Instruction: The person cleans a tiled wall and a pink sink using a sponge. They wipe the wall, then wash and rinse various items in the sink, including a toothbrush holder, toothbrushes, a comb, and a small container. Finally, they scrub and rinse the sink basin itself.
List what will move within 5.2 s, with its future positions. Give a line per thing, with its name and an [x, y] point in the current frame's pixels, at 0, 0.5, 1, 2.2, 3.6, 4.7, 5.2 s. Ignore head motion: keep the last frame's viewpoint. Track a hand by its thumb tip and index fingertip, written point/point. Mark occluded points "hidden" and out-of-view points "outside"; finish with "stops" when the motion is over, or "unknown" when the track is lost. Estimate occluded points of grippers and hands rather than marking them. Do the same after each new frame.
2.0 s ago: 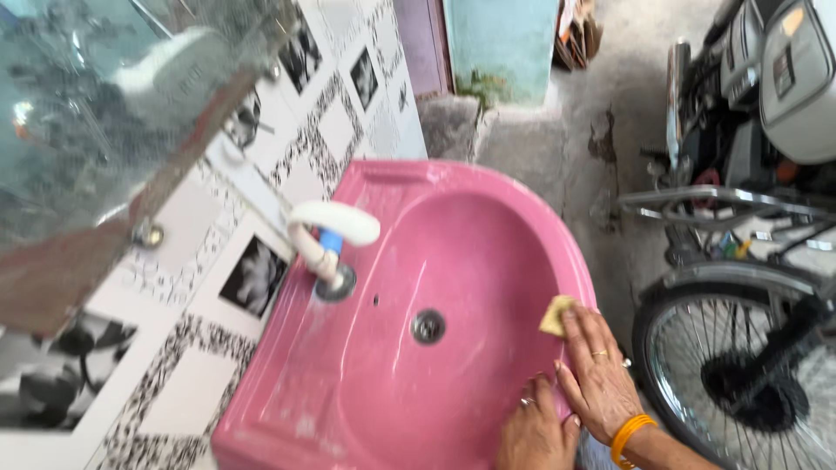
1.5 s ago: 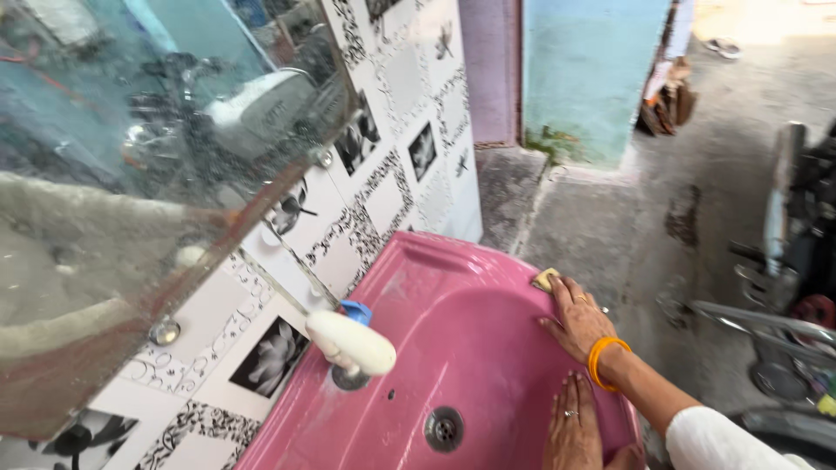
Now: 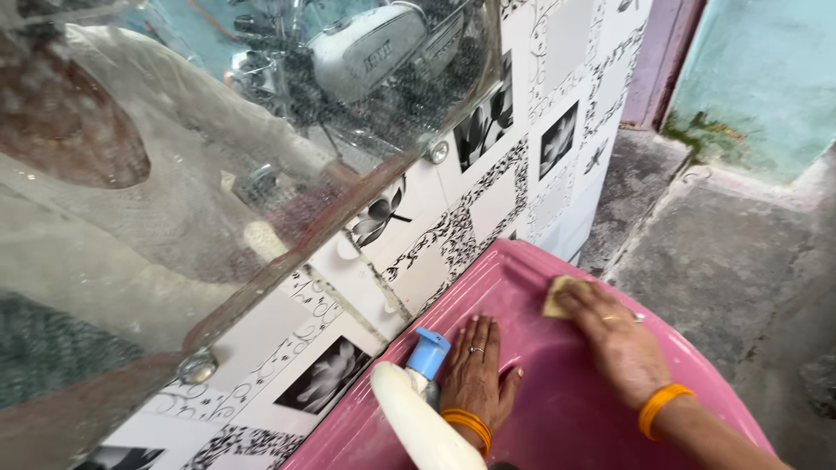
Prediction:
yellow sponge: [560, 298] [490, 338] [502, 280] [378, 404] outside stops
left hand: [518, 371]/[490, 319] [480, 380]/[448, 343] [501, 390]/[479, 343] [364, 382]/[397, 344] [423, 454]/[437, 424] [366, 365]/[400, 354] [383, 376]/[409, 356]
right hand: [585, 325]/[560, 289] [515, 346]/[488, 329] [522, 291]/[506, 279] [438, 406]/[408, 380] [512, 412]/[494, 418] [365, 413]/[357, 425] [414, 401]/[383, 390]

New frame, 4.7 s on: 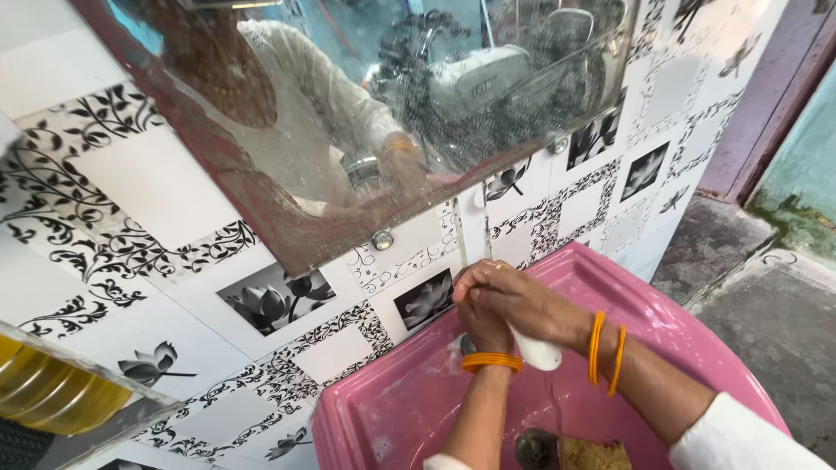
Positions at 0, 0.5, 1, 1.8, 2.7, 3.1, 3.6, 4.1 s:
left hand: [471, 278]/[496, 278] [469, 305]/[488, 300] [518, 370]/[544, 370] [469, 305]/[499, 299] [497, 350]/[496, 335] [471, 280]/[483, 272] [478, 317]/[479, 300] [493, 388]/[515, 382]
right hand: [478, 293]/[468, 303] [503, 307]/[478, 300] [575, 379]/[562, 376] [472, 304]/[465, 301] [587, 324]/[577, 326] [476, 279]/[454, 276] [499, 343]/[478, 338] [562, 415]/[547, 417]

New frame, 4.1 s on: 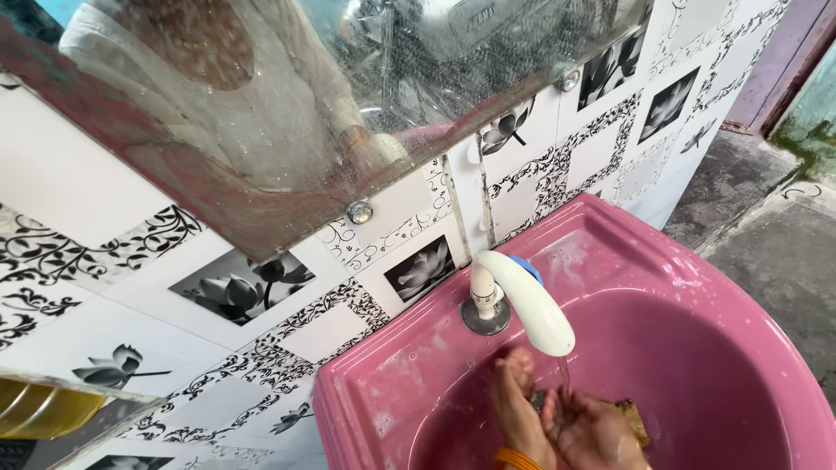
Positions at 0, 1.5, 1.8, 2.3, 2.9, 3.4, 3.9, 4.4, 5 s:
left hand: [499, 363]/[523, 355] [486, 357]/[467, 323] [484, 364]/[468, 321] [492, 364]/[459, 318] [444, 368]/[428, 327] [382, 384]/[360, 349] [364, 388]/[327, 377] [366, 414]/[332, 387] outside/[398, 468]
right hand: [572, 386]/[556, 388] [582, 368]/[559, 366] [498, 349]/[480, 340] [530, 337]/[507, 336] [446, 335]/[426, 332] [478, 344]/[461, 342] [508, 375]/[490, 371] [476, 357]/[454, 355] outside

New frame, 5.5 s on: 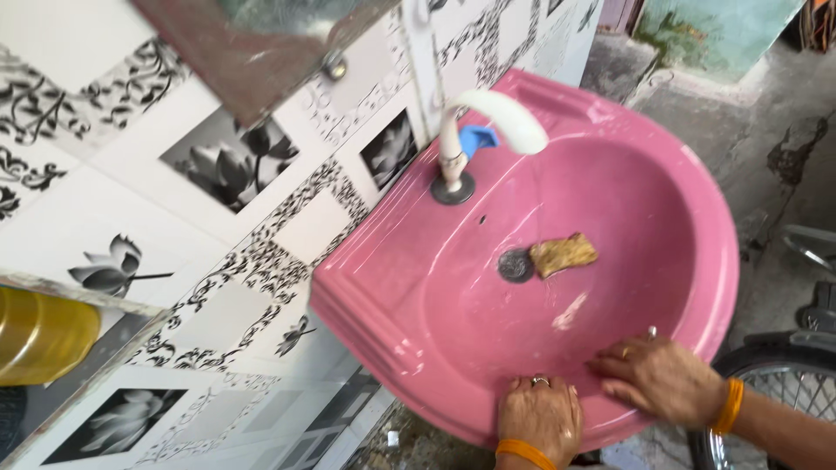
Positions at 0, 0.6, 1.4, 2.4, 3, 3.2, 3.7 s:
left hand: [575, 392]/[558, 399] [464, 297]/[437, 271] [514, 389]/[498, 370] [518, 336]/[504, 336] [507, 276]/[509, 274] [512, 240]/[524, 237] [507, 223]/[515, 225]
right hand: [600, 389]/[585, 358] [512, 199]/[500, 209] [591, 421]/[557, 381] [581, 276]/[574, 286] [542, 224]/[535, 229] [545, 219]/[537, 219] [546, 210]/[534, 212]

